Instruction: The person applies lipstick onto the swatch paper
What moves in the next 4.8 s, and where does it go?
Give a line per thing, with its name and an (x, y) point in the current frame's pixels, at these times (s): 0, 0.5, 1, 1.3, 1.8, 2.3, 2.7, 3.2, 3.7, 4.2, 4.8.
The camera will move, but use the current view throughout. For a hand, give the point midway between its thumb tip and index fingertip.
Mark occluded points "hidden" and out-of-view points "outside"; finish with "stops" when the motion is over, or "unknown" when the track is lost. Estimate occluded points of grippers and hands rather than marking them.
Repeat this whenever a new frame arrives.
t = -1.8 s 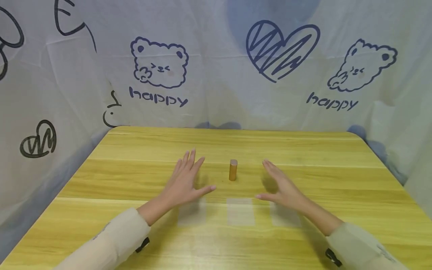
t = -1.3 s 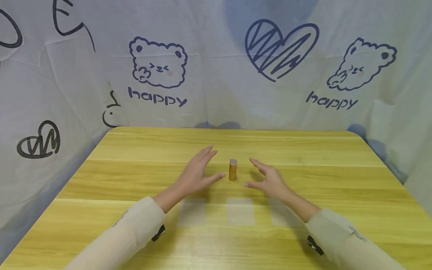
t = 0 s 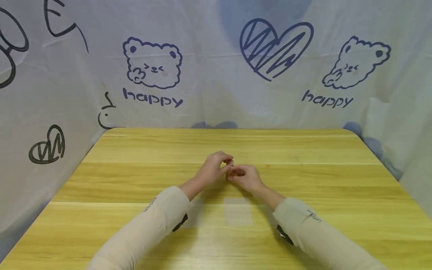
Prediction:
gold lipstick tube with red bullet: (229, 176) (229, 176) (231, 173) (233, 171) (238, 179) (242, 183) (242, 182) (241, 184) (243, 183) (245, 178) (247, 175)
gold lipstick cap: (230, 165) (229, 165) (227, 165) (226, 165) (227, 176) (228, 180) (226, 181) (227, 184) (223, 182) (222, 174) (221, 171)
left hand: (231, 161) (231, 162) (227, 159) (225, 161) (224, 172) (226, 179) (230, 183) (230, 185) (225, 181) (224, 175) (222, 170)
right hand: (227, 172) (226, 173) (228, 171) (231, 172) (235, 178) (235, 182) (234, 182) (235, 184) (240, 183) (244, 177) (246, 176)

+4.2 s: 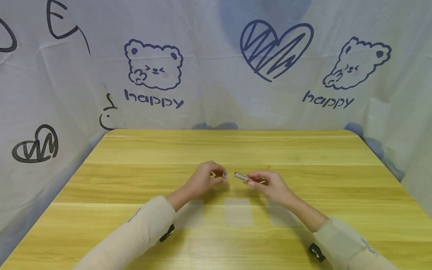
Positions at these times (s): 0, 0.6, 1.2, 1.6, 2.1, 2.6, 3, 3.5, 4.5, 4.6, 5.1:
gold lipstick tube with red bullet: (246, 178) (248, 176) (246, 176) (245, 176) (242, 176) (238, 182) (235, 186) stops
left hand: (225, 175) (222, 171) (221, 170) (220, 163) (226, 162) (233, 174) stops
right hand: (245, 177) (247, 177) (245, 177) (244, 178) (241, 177) (237, 183) (234, 186) (230, 193) stops

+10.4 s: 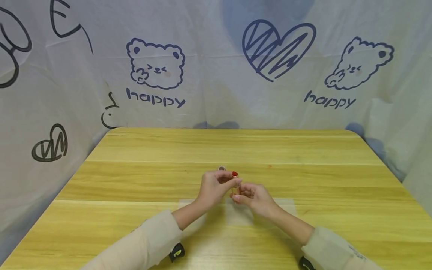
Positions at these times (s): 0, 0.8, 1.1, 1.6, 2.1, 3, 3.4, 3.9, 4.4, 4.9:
gold lipstick tube with red bullet: (236, 187) (236, 187) (236, 185) (239, 179) (231, 179) (217, 188) (212, 189) (203, 199) (197, 200) (192, 203)
left hand: (237, 178) (236, 179) (235, 177) (214, 176) (196, 188) (186, 203) unknown
right hand: (231, 192) (232, 193) (233, 193) (236, 187) (231, 185) (220, 192) (213, 191) (203, 197) (198, 198) (190, 201)

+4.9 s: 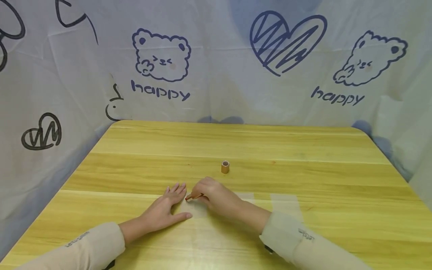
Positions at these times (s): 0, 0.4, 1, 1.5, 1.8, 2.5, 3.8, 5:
gold lipstick tube with red bullet: (195, 197) (193, 197) (191, 197) (190, 198) (191, 199) (198, 203) (207, 210) (225, 194)
right hand: (194, 195) (192, 195) (190, 195) (188, 196) (191, 197) (198, 202) (209, 208) (224, 193)

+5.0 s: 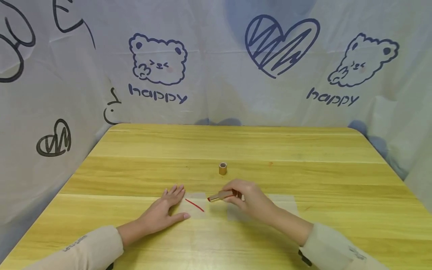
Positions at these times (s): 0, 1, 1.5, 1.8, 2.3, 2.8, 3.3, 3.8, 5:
gold lipstick tube with red bullet: (222, 195) (242, 192) (244, 194) (245, 197) (241, 196) (241, 196) (240, 197) (238, 198) (236, 200)
left hand: (187, 198) (188, 193) (209, 190) (219, 197) (230, 199) unknown
right hand: (221, 194) (240, 189) (241, 193) (240, 196) (239, 195) (238, 197) (237, 197) stops

